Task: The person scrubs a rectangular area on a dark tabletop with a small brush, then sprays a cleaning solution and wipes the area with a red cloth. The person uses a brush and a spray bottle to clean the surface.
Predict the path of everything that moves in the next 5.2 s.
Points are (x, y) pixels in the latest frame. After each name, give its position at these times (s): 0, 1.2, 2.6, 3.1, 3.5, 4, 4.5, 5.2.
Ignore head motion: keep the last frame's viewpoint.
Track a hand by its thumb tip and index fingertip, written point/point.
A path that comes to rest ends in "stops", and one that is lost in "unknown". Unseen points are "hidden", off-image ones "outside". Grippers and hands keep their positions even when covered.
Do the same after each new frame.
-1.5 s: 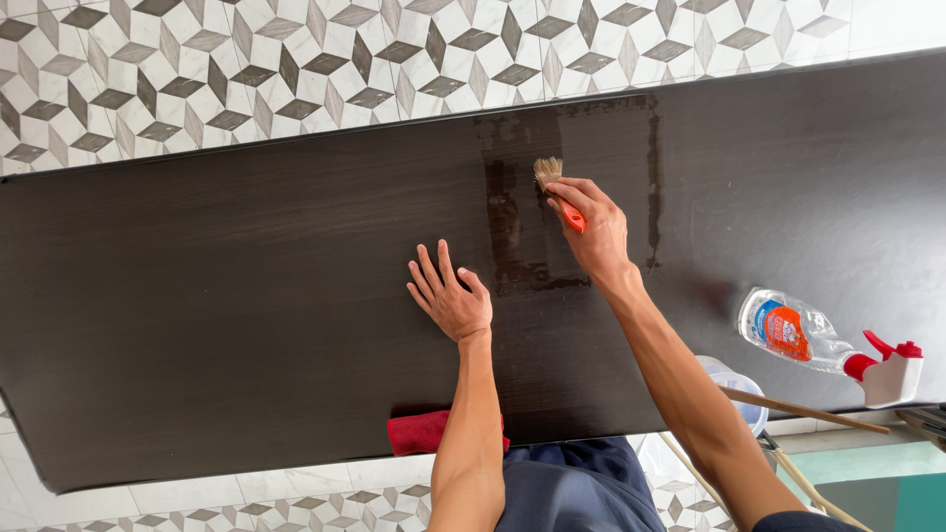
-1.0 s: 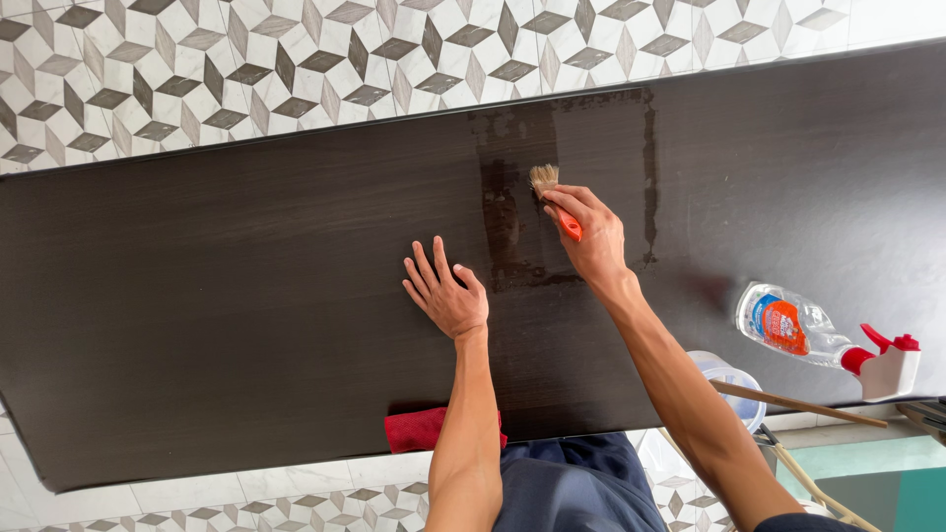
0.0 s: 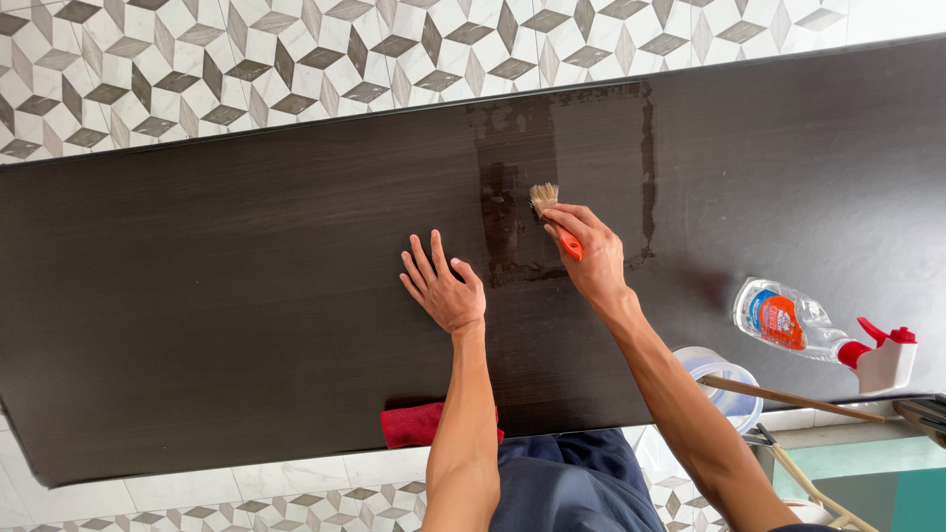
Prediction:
small paintbrush with orange handle: (556, 222) (560, 245) (562, 279) (564, 288) (586, 265) (603, 134) (585, 124) (582, 139)
right hand: (547, 227)/(546, 212) (551, 252)/(549, 236) (556, 282)/(554, 265) (557, 293)/(554, 277) (572, 271)/(571, 253) (592, 139)/(589, 118) (580, 128)/(573, 105) (580, 146)/(572, 127)

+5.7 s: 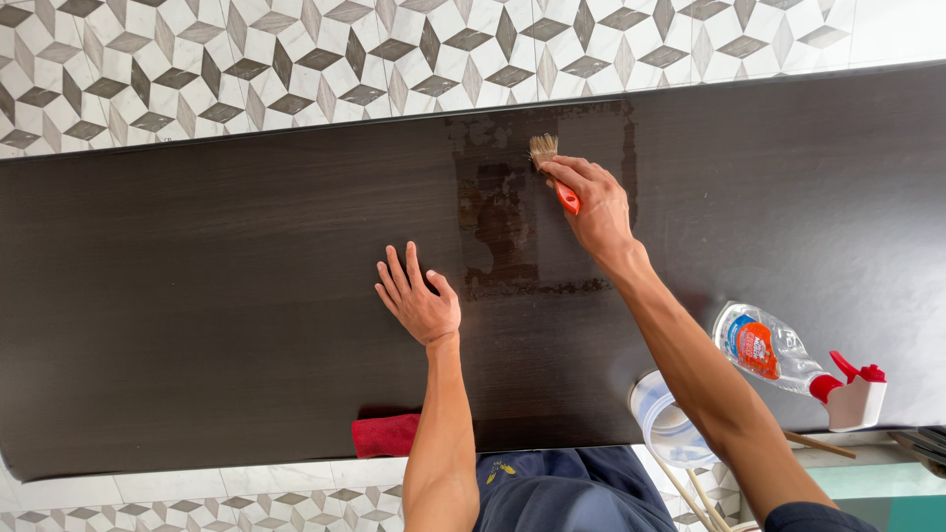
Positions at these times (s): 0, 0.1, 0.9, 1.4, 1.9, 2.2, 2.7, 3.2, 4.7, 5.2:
small paintbrush with orange handle: (556, 174) (556, 179) (560, 205) (560, 215) (559, 225) (558, 231) (558, 244) (560, 254) (562, 287) (562, 298)
right hand: (553, 182)/(546, 164) (554, 186)/(546, 168) (556, 212)/(549, 194) (557, 222)/(548, 204) (557, 232)/(547, 214) (556, 237)/(548, 220) (556, 251)/(548, 233) (558, 260)/(550, 242) (560, 295)/(553, 275) (560, 306)/(552, 286)

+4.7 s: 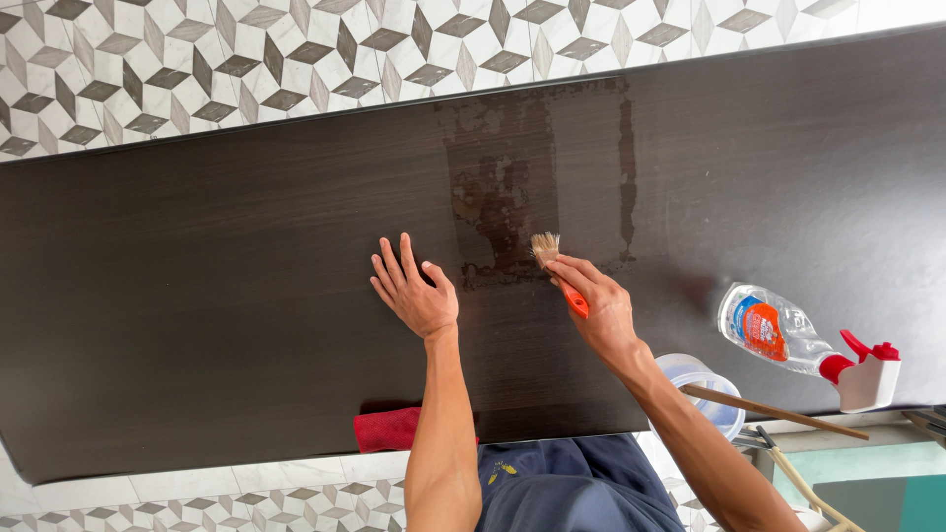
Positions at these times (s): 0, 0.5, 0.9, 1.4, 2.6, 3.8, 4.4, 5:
small paintbrush with orange handle: (560, 275) (560, 286) (560, 296) (584, 283) (596, 121) (585, 136) (587, 143) (586, 148)
right hand: (559, 283)/(550, 262) (558, 294)/(550, 273) (558, 304)/(550, 283) (571, 288)/(571, 264) (581, 118)/(591, 100) (572, 140)/(581, 124) (575, 146)/(582, 131) (575, 150)/(583, 134)

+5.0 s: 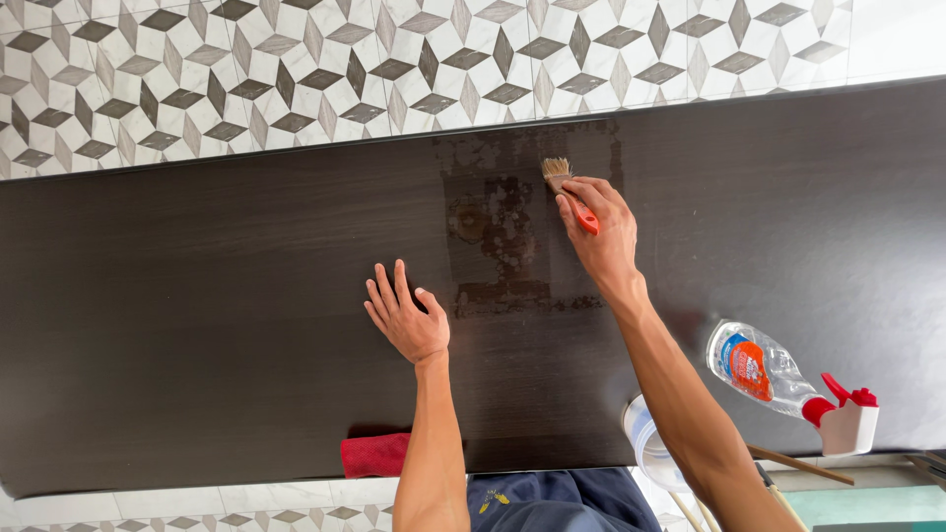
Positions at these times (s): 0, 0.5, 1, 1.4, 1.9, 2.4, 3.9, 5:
small paintbrush with orange handle: (569, 195) (571, 205) (571, 222) (569, 234) (569, 246) (569, 258) (568, 288) (568, 324)
right hand: (559, 197)/(566, 183) (559, 209)/(565, 193) (559, 224)/(564, 210) (558, 236)/(564, 221) (558, 247)/(565, 233) (559, 259)/(565, 245) (557, 290)/(564, 276) (558, 325)/(563, 310)

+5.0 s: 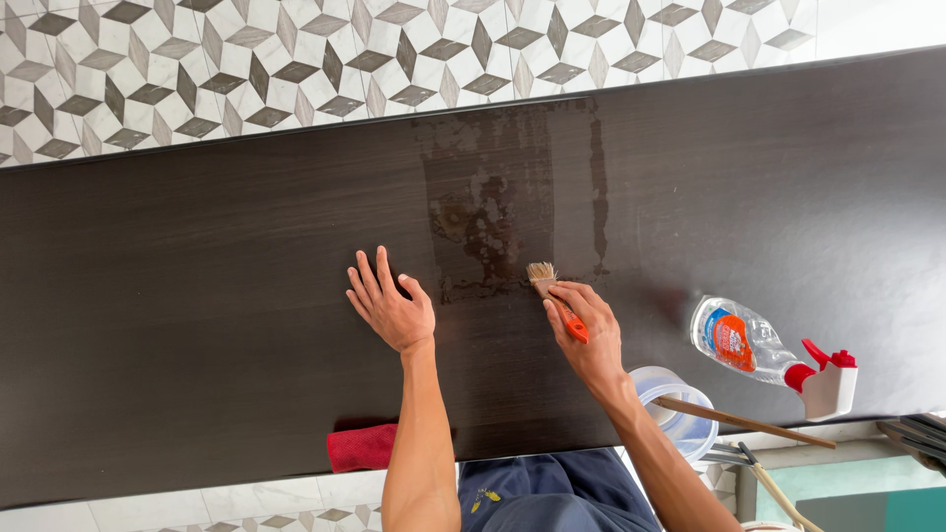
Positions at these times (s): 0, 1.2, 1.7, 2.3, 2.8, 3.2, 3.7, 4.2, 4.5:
small paintbrush with orange handle: (557, 301) (628, 188) (604, 134) (576, 140) (572, 149) (571, 149) (569, 156) (571, 169) (570, 175)
left hand: (400, 276)/(379, 246) (401, 274)/(382, 243) (403, 275)/(384, 245) (398, 276)/(380, 246) (403, 278)/(387, 253) (492, 321)/(495, 302) (508, 339)/(514, 314) stops
right hand: (547, 303)/(552, 288) (616, 166)/(601, 172) (600, 115)/(590, 119) (565, 147)/(571, 129) (563, 155)/(568, 140) (562, 157)/(566, 140) (563, 163)/(567, 146) (564, 177)/(566, 159) (564, 183)/(565, 166)

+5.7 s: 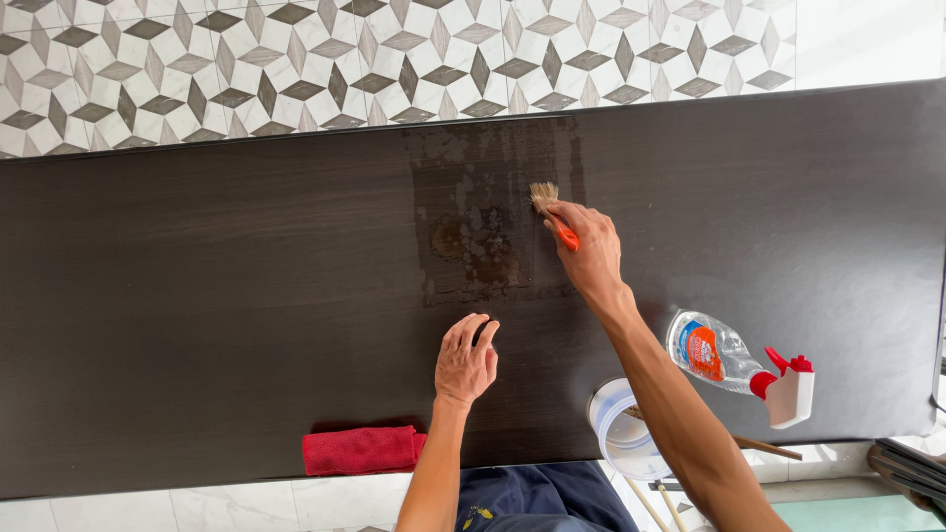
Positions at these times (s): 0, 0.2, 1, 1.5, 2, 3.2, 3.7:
small paintbrush with orange handle: (554, 216) (554, 219) (556, 244) (556, 260) (559, 270) (561, 303) (562, 314)
right hand: (547, 222)/(550, 206) (548, 227)/(552, 211) (550, 251)/(553, 235) (551, 267)/(554, 250) (551, 277)/(554, 260) (555, 311)/(558, 289) (558, 323)/(560, 303)

